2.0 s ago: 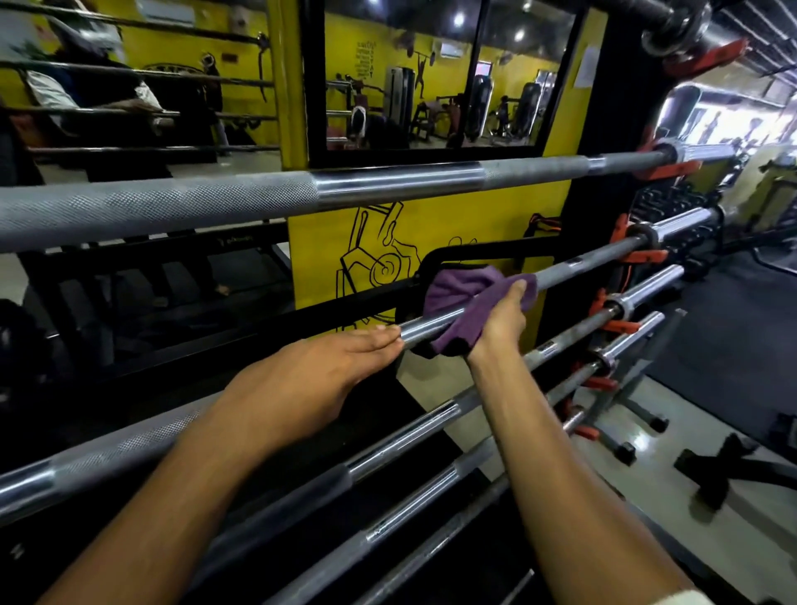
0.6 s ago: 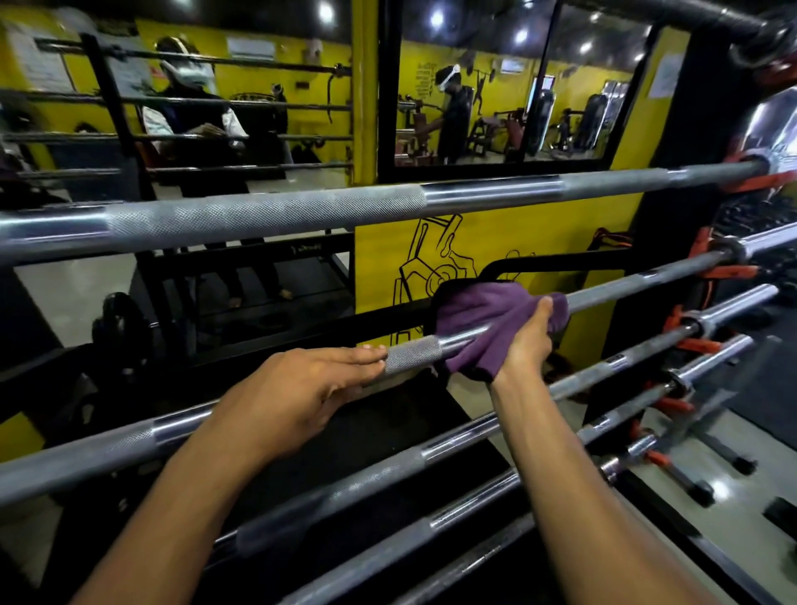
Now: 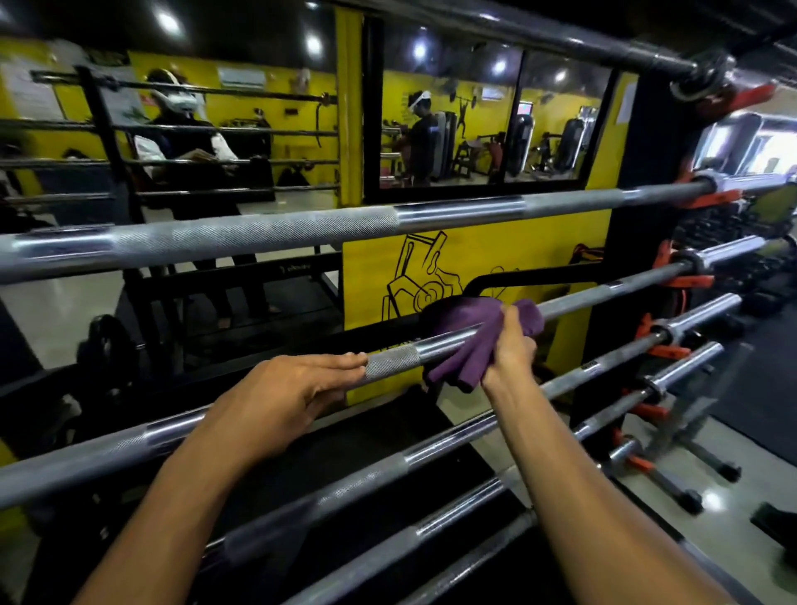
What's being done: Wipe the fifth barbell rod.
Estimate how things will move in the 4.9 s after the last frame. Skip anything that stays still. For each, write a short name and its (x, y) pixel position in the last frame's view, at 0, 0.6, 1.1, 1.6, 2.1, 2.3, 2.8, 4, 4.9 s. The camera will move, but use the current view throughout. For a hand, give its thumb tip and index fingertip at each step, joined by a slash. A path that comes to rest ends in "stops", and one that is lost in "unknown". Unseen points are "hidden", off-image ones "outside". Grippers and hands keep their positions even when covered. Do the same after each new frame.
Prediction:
purple cleaning cloth: (473, 338) (474, 321) (363, 357) (407, 350) (296, 385) (394, 354) (254, 396) (175, 423) outside
left hand: (345, 394)/(375, 364) (229, 405)/(227, 366) (69, 468)/(50, 421) (79, 471)/(51, 428) (78, 474)/(53, 428) (82, 472)/(52, 426) outside outside outside
right hand: (504, 305)/(491, 323) (436, 377)/(453, 298) (292, 416)/(283, 360) (379, 382)/(345, 337) (263, 422)/(226, 366) (358, 388)/(322, 341) (178, 459)/(160, 393) (55, 497)/(80, 413) outside

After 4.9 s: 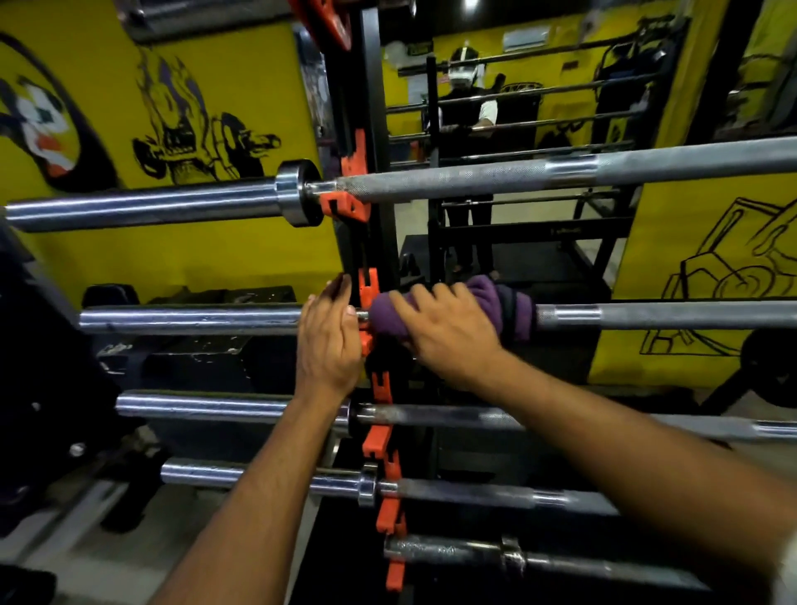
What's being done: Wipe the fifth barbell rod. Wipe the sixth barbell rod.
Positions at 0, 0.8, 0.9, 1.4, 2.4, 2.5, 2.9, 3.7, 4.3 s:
purple cleaning cloth: (455, 311) (433, 341) (421, 412) outside outside outside outside outside (412, 558)
left hand: (345, 307)/(343, 282) (351, 364)/(332, 314) (377, 446)/(346, 377) outside outside outside outside outside/(295, 582) (414, 375)/(467, 349)
right hand: (411, 338)/(409, 294) (387, 384)/(385, 345) (410, 442)/(399, 412) outside outside outside outside outside (467, 549)/(443, 511)

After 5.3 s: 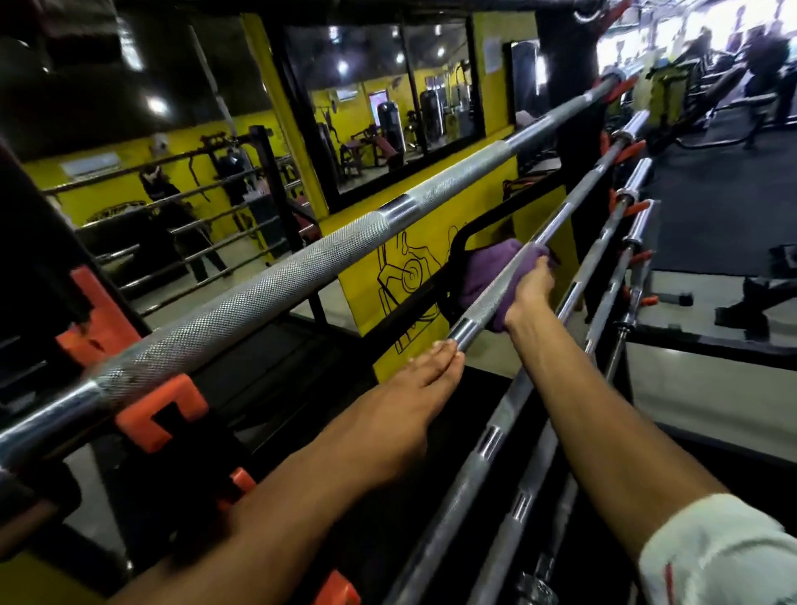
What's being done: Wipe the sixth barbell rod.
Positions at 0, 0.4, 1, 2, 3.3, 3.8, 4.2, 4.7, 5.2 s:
purple cleaning cloth: (501, 282) (485, 300) (469, 323) (471, 359) (369, 433) (430, 381) (385, 434) (361, 594) outside
left hand: (423, 402)/(469, 341) (421, 404)/(467, 342) (421, 402)/(465, 338) (365, 460)/(407, 412) outside/(271, 515) outside/(273, 519) outside/(262, 521) outside outside
right hand: (541, 258)/(517, 265) (527, 265)/(509, 270) (500, 287)/(477, 298) (495, 308)/(467, 323) (403, 399)/(370, 423) (463, 328)/(441, 341) (406, 388)/(377, 419) (327, 543)/(348, 567) (244, 599)/outside

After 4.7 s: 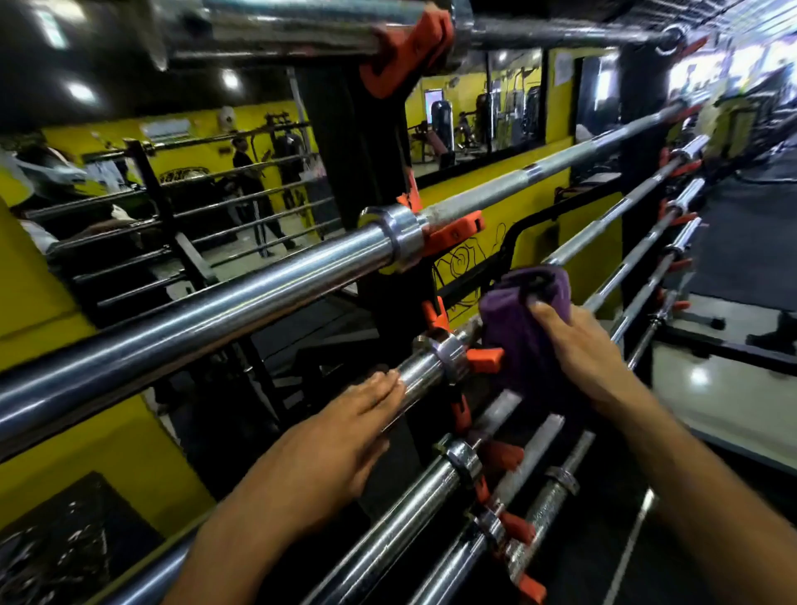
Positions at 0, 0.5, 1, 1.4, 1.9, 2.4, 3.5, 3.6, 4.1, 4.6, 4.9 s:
purple cleaning cloth: (526, 331) (514, 346) (445, 355) (439, 345) (436, 355) (448, 346) (423, 440) (423, 414) (433, 438) (429, 477) (448, 391)
left hand: (379, 468)/(398, 387) (357, 448)/(382, 382) (356, 444)/(380, 381) (351, 448)/(383, 385) (354, 447)/(382, 385) (350, 450)/(379, 387) (354, 449)/(376, 388) (354, 451)/(378, 389) (354, 445)/(371, 384) (352, 441)/(369, 387) (326, 450)/(341, 387)
right hand: (517, 301)/(514, 327) (459, 337)/(496, 341) (396, 369)/(408, 339) (372, 375)/(402, 372) (371, 366)/(408, 366) (362, 343)/(395, 342) (480, 385)/(448, 393) (464, 374)/(430, 377) (478, 385)/(437, 388) (473, 393)/(439, 405) (429, 371)/(429, 329)

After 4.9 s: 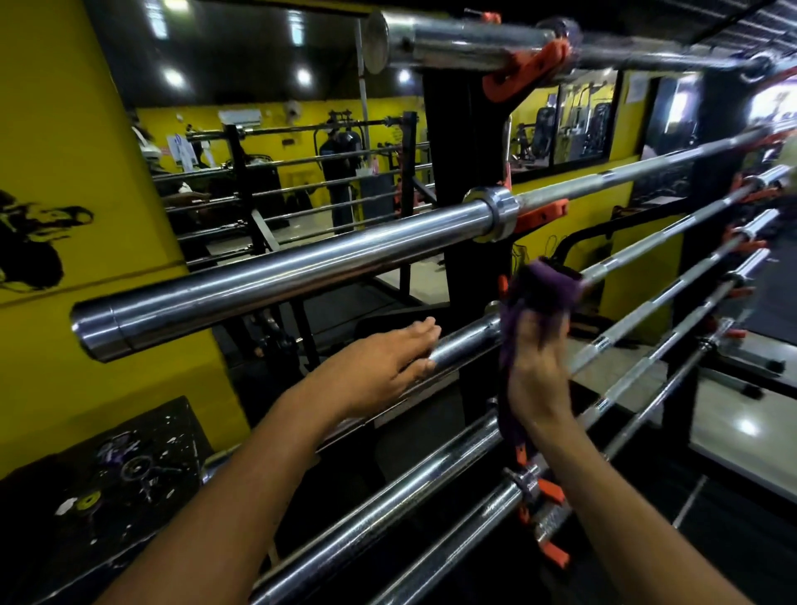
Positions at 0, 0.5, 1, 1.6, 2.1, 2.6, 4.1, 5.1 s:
purple cleaning cloth: (533, 327) (477, 333) (473, 340) (514, 432) (459, 379) (439, 420) (343, 433) (174, 551)
left hand: (432, 360)/(442, 320) (359, 420)/(361, 366) (358, 423)/(357, 374) (362, 431)/(367, 373) (371, 426)/(371, 371) (362, 426)/(363, 372) (216, 306)/(266, 253) (213, 324)/(264, 269)
right hand: (521, 309)/(522, 280) (408, 333)/(440, 350) (421, 311)/(446, 329) (546, 398)/(524, 394) (487, 373)/(456, 375) (475, 367)/(450, 373) (305, 410)/(330, 395) (131, 547)/(141, 516)

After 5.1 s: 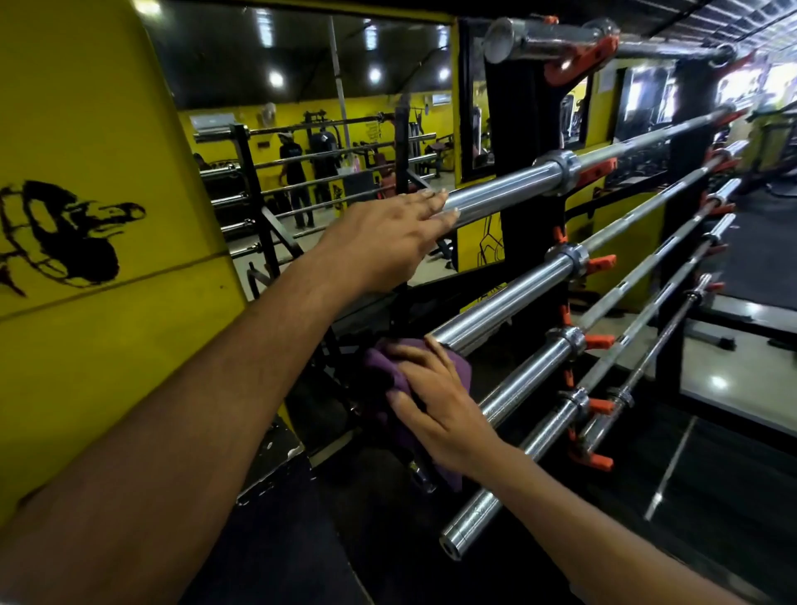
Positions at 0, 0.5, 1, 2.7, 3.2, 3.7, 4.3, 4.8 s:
purple cleaning cloth: (417, 393) (511, 510) (551, 494) (478, 340) (441, 374) (389, 422) (388, 380) (565, 499)
left hand: (437, 233)/(467, 195) (474, 482)/(470, 446) (585, 545)/(585, 482) unknown
right hand: (395, 388)/(379, 380) (492, 438)/(480, 449) (594, 473)/(546, 481) (483, 339)/(474, 326) unknown

